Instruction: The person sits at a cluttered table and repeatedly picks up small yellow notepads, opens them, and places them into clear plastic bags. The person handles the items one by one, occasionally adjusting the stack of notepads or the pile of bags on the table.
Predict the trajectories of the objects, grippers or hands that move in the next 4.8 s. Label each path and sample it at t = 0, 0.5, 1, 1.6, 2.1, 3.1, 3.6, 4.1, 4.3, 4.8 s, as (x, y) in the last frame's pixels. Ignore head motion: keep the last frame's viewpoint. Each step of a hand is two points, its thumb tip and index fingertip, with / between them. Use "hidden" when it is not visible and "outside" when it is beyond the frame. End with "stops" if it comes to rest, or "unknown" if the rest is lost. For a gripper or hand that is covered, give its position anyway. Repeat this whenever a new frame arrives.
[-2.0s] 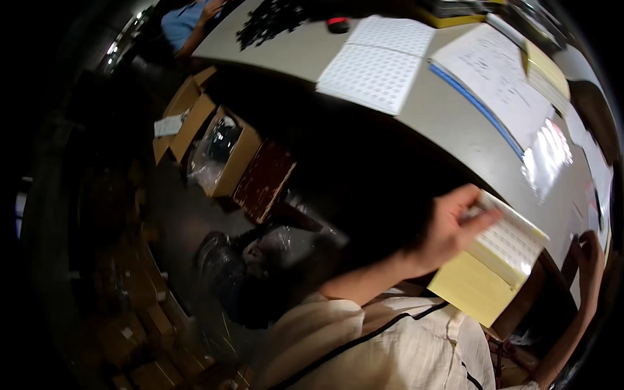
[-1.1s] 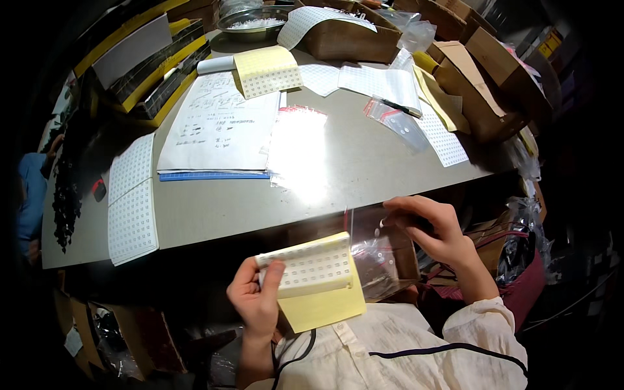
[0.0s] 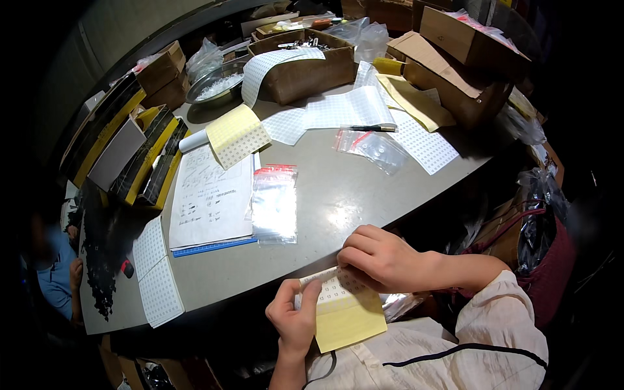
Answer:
yellow-backed sheet of number stickers (13): (346, 307) (324, 304) (331, 308) (332, 309) (363, 298) (362, 303) (357, 300) (361, 301) stops
small clear zip bag: hidden (377, 149) (350, 222) hidden hidden hidden hidden hidden hidden hidden
small clear zip bag: hidden hidden hidden (374, 170) (348, 191) hidden hidden hidden hidden hidden
left hand: (314, 284)/(310, 289) (285, 283)/(286, 286) (295, 288)/(297, 292) (294, 289)/(296, 292) (323, 276)/(326, 269) (328, 276)/(323, 283) (322, 270)/(319, 277) (324, 272)/(323, 279) (326, 272)/(325, 278) (329, 272)/(328, 277)
right hand: (355, 272)/(351, 263) (389, 156)/(391, 147) (372, 198)/(372, 191) (374, 189)/(377, 171) (378, 191)/(373, 179) (377, 269)/(356, 252) (377, 223)/(370, 212) (373, 176)/(382, 164) (385, 183)/(400, 176) (398, 192)/(390, 179)

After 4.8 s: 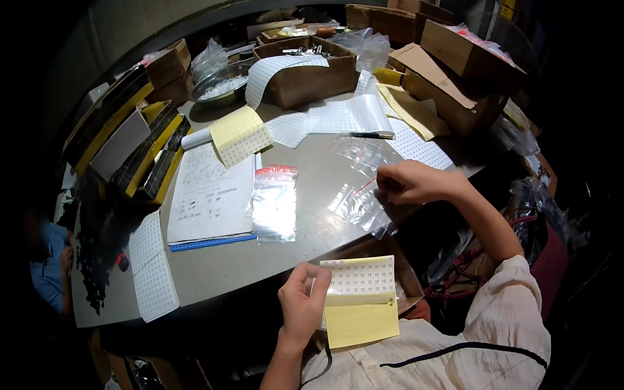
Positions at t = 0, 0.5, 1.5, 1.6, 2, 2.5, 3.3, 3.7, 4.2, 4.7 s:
small clear zip bag: hidden hidden (373, 167) (374, 164) (360, 192) (360, 202) hidden hidden hidden hidden
left hand: (326, 271)/(325, 276) (325, 277)/(325, 282) (331, 271)/(331, 273) (331, 270)/(330, 274) (327, 274)/(327, 277) (330, 273)/(330, 278) (333, 279)/(332, 283) (331, 276)/(334, 278) (308, 281)/(309, 290) (307, 279)/(309, 291)
right hand: (394, 196)/(386, 184) (382, 234)/(387, 219) (387, 171)/(387, 168) (390, 162)/(392, 161) (370, 198)/(372, 198) (370, 201)/(378, 190) (376, 225)/(374, 211) (375, 198)/(372, 187) (383, 279)/(382, 255) (394, 266)/(386, 259)

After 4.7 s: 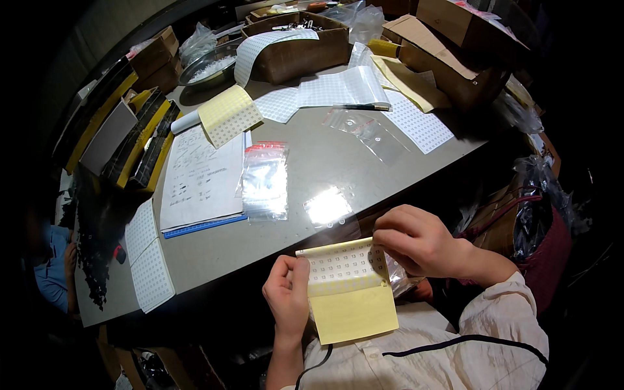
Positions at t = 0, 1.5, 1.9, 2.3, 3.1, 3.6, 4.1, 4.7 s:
yellow-backed sheet of number stickers (13): (350, 291) (364, 289) (363, 287) (337, 296) (221, 278) (193, 237) (185, 236) (185, 236)
shallow cardboard box of zip bags: (400, 278) (400, 278) (400, 278) (400, 278) (400, 278) (336, 281) (320, 297) (334, 282)
small clear zip bag: (346, 122) (346, 122) (346, 122) (339, 120) (333, 237) hidden hidden hidden
left hand: (301, 260)/(304, 273) (340, 258)/(337, 252) (329, 256)/(328, 250) (284, 263)/(288, 260) (172, 279)/(177, 275) (152, 234)/(143, 227) (178, 312)/(170, 306) (285, 364)/(282, 368)
right hand: (392, 245)/(382, 238) (352, 258)/(348, 241) (367, 230)/(355, 222) (360, 124)/(364, 118) (363, 234)/(340, 213) (366, 309)/(342, 286) (367, 310)/(338, 304) (378, 286)/(364, 278)

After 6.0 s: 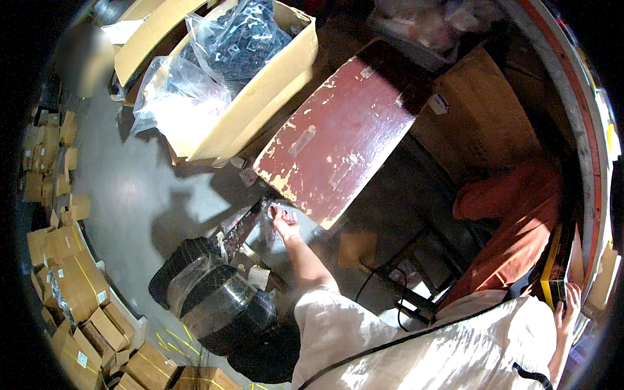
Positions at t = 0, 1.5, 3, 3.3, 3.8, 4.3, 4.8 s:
shallow cardboard box of zip bags: (564, 265) (568, 277) (590, 286) stops
left hand: (274, 209)/(278, 202) (556, 284)/(561, 280) unknown
right hand: (561, 299)/(568, 281) (537, 313)/(543, 309) unknown

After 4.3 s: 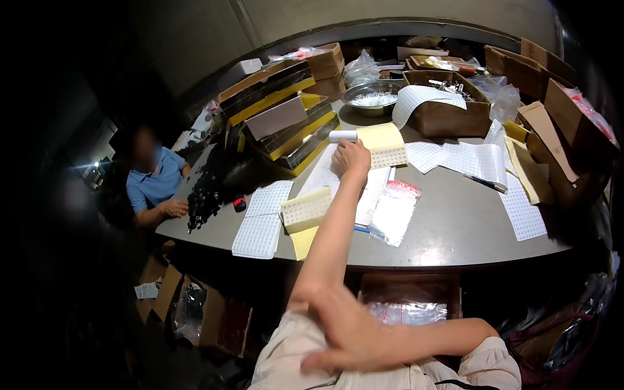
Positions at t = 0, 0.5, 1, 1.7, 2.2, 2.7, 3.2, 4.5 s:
yellow-backed sheet of number stickers (12): (383, 145) (383, 145) (389, 142) (427, 239) (399, 304) (403, 305) (393, 300) (390, 276)
left hand: (357, 143)/(342, 145) (358, 144)/(344, 143) (380, 150)/(355, 138) (401, 265)/(372, 200) (377, 277)/(375, 259) (385, 274)/(383, 272) (384, 270)/(380, 271) (381, 252)/(376, 258)
right hand: (299, 360)/(297, 291) (301, 366)/(300, 300) (386, 242)/(404, 191) (421, 269)/(450, 213) (416, 288)/(419, 259) (426, 275)/(426, 265) (415, 273)/(416, 264) (410, 233)/(401, 220)

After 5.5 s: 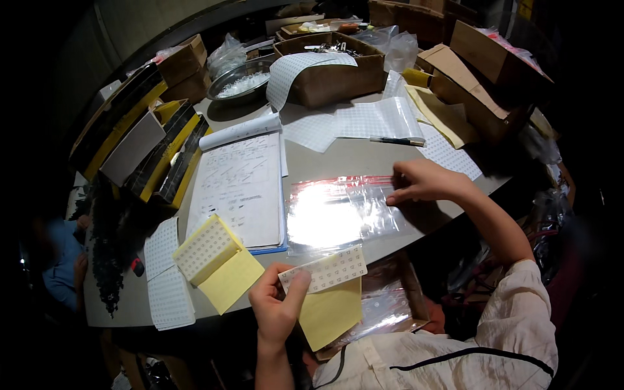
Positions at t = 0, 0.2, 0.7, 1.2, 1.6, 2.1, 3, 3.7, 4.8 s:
yellow-backed sheet of number stickers (12): (328, 295) (329, 296) (330, 292) (350, 299) (348, 309) (348, 304) (342, 298) (357, 303) (403, 270)
left hand: (305, 273)/(302, 277) (305, 274)/(303, 277) (304, 272)/(304, 269) (325, 273)/(321, 277) (319, 273)/(318, 279) (317, 268)/(317, 271) (318, 267)/(318, 269) (340, 290)/(337, 286) (381, 268)/(379, 257)
right hand: (390, 201)/(400, 183) (414, 198)/(426, 182) (392, 198)/(392, 189) (376, 261)/(368, 249) (377, 268)/(363, 256) (373, 218)/(373, 207) (397, 171)/(408, 152) (396, 213)/(390, 195) (392, 189)/(392, 177)

